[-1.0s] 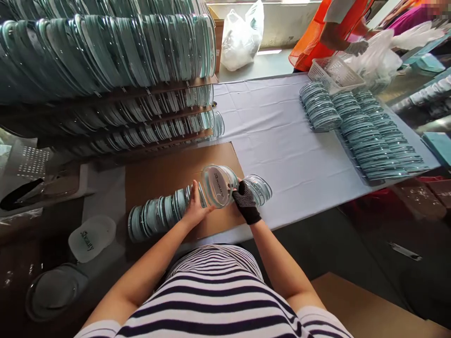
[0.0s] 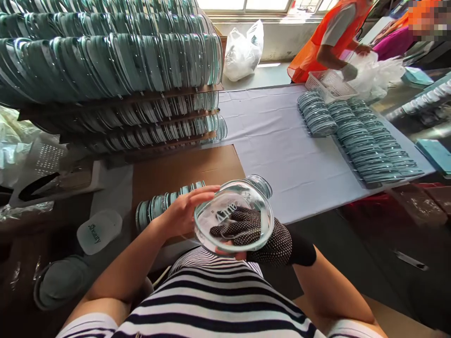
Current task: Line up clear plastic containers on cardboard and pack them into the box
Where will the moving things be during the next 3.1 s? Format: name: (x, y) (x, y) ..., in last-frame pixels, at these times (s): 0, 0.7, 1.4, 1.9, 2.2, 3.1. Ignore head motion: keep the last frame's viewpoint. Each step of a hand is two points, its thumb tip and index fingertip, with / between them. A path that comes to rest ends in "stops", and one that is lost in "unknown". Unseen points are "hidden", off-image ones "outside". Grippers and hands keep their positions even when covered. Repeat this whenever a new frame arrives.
clear plastic container with teal rim: (233, 218) (228, 209) (238, 219) (224, 208) (241, 194) hidden
clear plastic container with teal rim: (201, 192) (201, 192) (201, 192) (201, 192) (203, 197) (211, 212)
left hand: (211, 225)/(214, 196) (202, 210)/(207, 212) (214, 217)/(215, 220) (212, 211)/(209, 196) (200, 203)/(200, 189) unknown
right hand: (233, 254)/(219, 242) (274, 193)/(251, 186) (276, 198)/(233, 207) (230, 221)/(226, 204) (234, 206)/(238, 191) (233, 197)/(236, 193)

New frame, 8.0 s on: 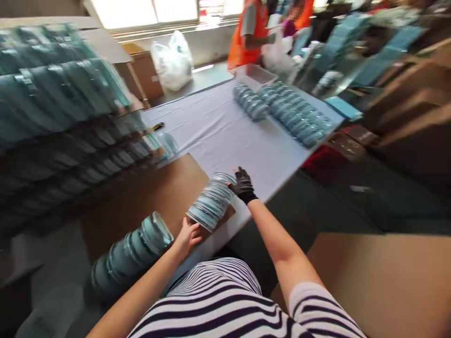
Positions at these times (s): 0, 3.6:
left hand: (199, 225)/(191, 216) (113, 279)/(97, 269)
right hand: (225, 180)/(230, 171) (150, 315)/(131, 304)

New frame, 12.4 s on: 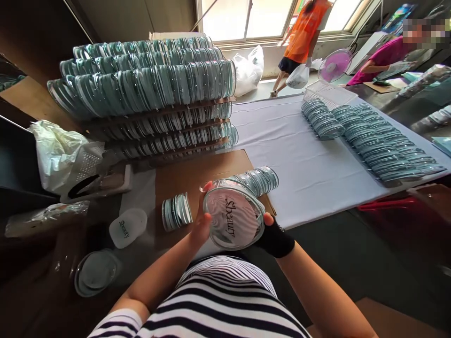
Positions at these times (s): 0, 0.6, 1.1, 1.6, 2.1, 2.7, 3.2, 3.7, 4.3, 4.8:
clear plastic container with teal rim: (233, 215) (231, 211) (234, 235) (234, 214) (211, 196) (224, 195) (224, 195) (224, 195) hidden hidden
clear plastic container with teal rim: (184, 208) (184, 208) (184, 208) (184, 208) (184, 208) (208, 204) (215, 198) (215, 198) hidden hidden
clear plastic container with teal rim: hidden hidden hidden hidden hidden (184, 207) (184, 207) (186, 210) (199, 206) (228, 224)
right hand: (261, 210)/(233, 217) (256, 219)/(219, 216) (231, 255)/(217, 227) (228, 229)/(216, 214) (201, 207)/(196, 201) (216, 221)/(210, 210) (240, 200)/(236, 191) (193, 210)/(187, 200) (214, 226)/(205, 208) (245, 225)/(224, 226)

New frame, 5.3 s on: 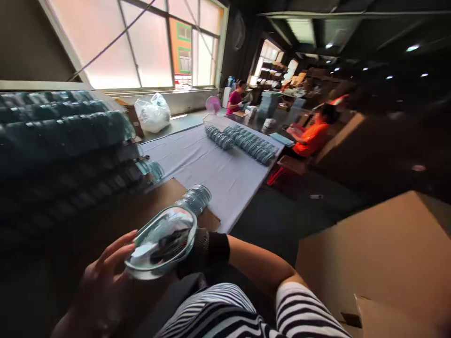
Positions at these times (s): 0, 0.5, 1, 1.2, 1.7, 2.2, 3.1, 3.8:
clear plastic container with teal rim: (158, 249) (157, 243) (141, 233) stops
clear plastic container with teal rim: hidden hidden (127, 273) (118, 266) (115, 261) (161, 261) (147, 239) (147, 239)
clear plastic container with teal rim: hidden hidden hidden hidden hidden (86, 299) (113, 256) (138, 251)

